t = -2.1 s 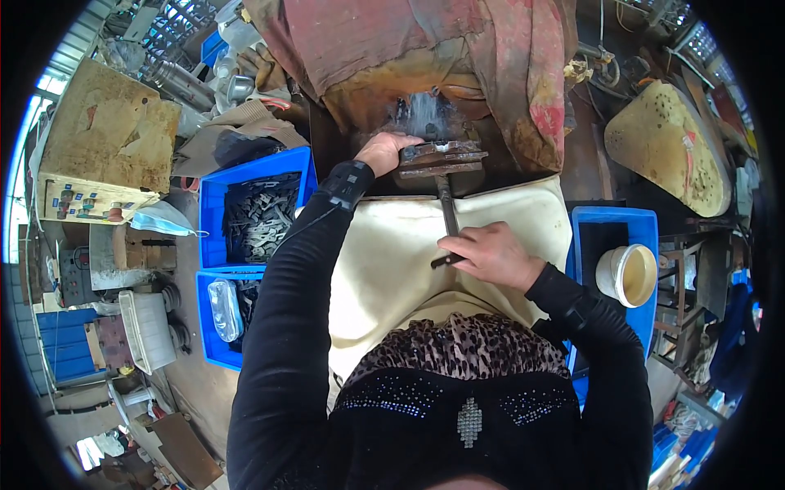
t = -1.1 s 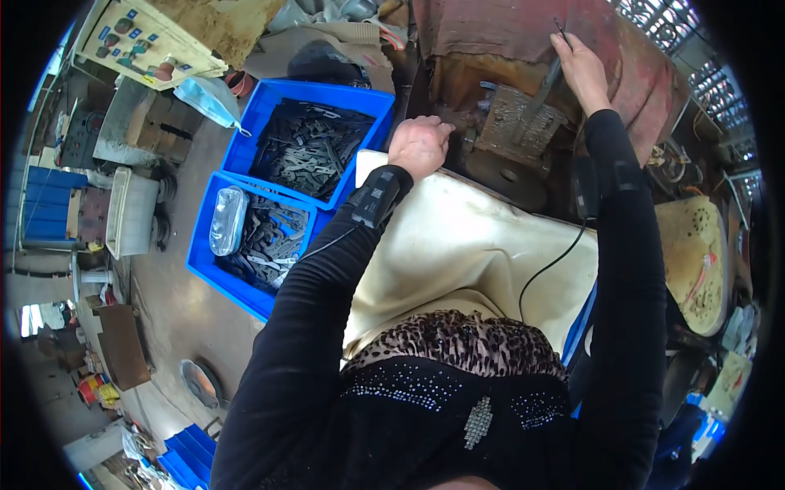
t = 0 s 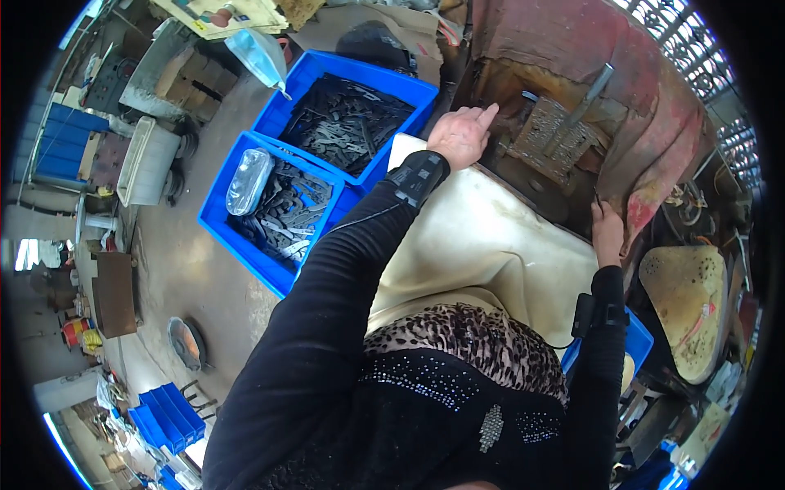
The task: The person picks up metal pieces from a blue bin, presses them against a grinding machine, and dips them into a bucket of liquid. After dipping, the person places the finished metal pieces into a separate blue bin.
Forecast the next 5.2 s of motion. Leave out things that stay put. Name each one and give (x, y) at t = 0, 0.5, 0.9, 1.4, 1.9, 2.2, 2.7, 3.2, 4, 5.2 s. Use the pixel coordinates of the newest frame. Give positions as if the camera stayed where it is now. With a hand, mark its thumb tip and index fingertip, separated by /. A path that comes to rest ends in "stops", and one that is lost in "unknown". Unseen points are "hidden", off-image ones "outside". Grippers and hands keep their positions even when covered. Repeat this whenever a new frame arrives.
flat gray metal blade blank: hidden hidden hidden hidden hidden hidden hidden hidden (474, 76) (522, 132)
left hand: (485, 134)/(492, 114) (500, 139)/(491, 102) (497, 150)/(485, 147) (494, 146)/(487, 143) (495, 146)/(487, 142) (488, 143)/(488, 136) (362, 128)/(369, 117) (372, 139)/(367, 138) (452, 106)/(475, 85) (501, 143)/(507, 144)

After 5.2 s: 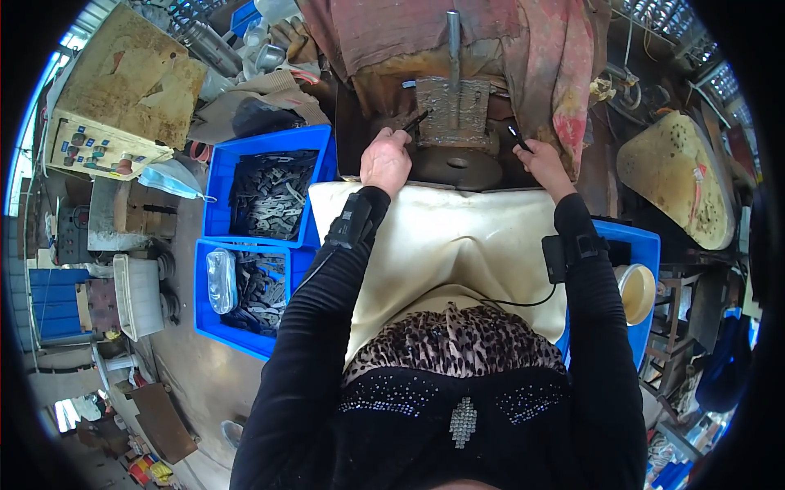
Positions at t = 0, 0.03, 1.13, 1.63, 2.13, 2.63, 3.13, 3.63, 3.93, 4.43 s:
hinged metal grinding fixture with lever handle: (453, 111) (453, 111) (453, 111) (452, 110) (451, 110) (452, 108) (457, 107) (463, 144) (460, 155) (469, 163)
slim dark metal strip: (519, 138) (519, 138) (519, 115) (454, 7) (442, 4) (445, 6) (450, 7) (472, 209) (464, 241) (494, 135)
flat gray metal blade blank: (413, 124) (413, 123) (411, 130) (416, 129) (417, 130) (418, 128) (399, 113) (412, 111) (411, 124) (456, 128)
left hand: (400, 145)/(406, 142) (400, 145)/(406, 142) (398, 148)/(403, 147) (402, 150)/(408, 148) (403, 152)/(409, 149) (404, 152)/(408, 149) (394, 143)/(402, 131) (402, 135)/(407, 130) (410, 145)/(405, 146) (462, 157)/(453, 154)
right hand: (514, 149)/(519, 157) (514, 149)/(519, 157) (515, 130)/(520, 142) (448, 7)/(460, 7) (439, 12)/(453, 10) (442, 14)/(454, 17) (444, 20)/(457, 20) (466, 219)/(469, 207) (460, 247)/(462, 238) (484, 121)/(477, 119)

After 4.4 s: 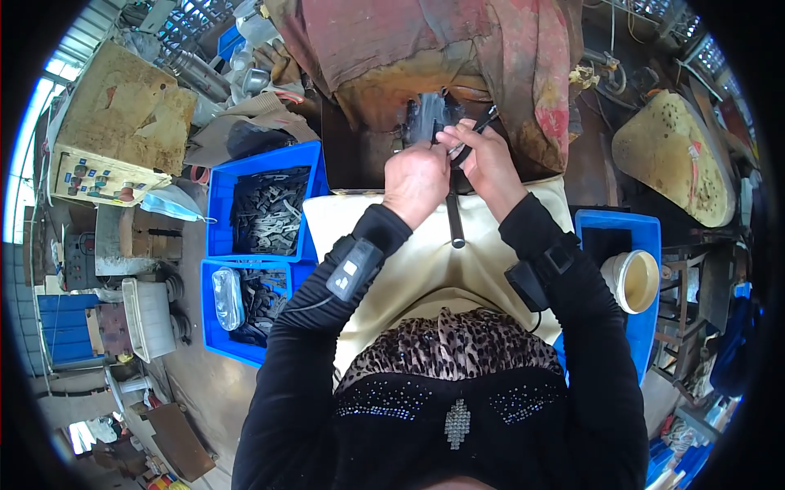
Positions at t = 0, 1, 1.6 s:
hinged metal grinding fixture with lever handle: (451, 165) (448, 158) (436, 135)
slim dark metal strip: (475, 135) (452, 251) (455, 176)
left hand: (444, 161)/(436, 158) (401, 148)/(424, 140) (373, 151)/(379, 136)
right hand: (463, 122)/(456, 120) (452, 263)/(444, 240) (445, 183)/(444, 159)

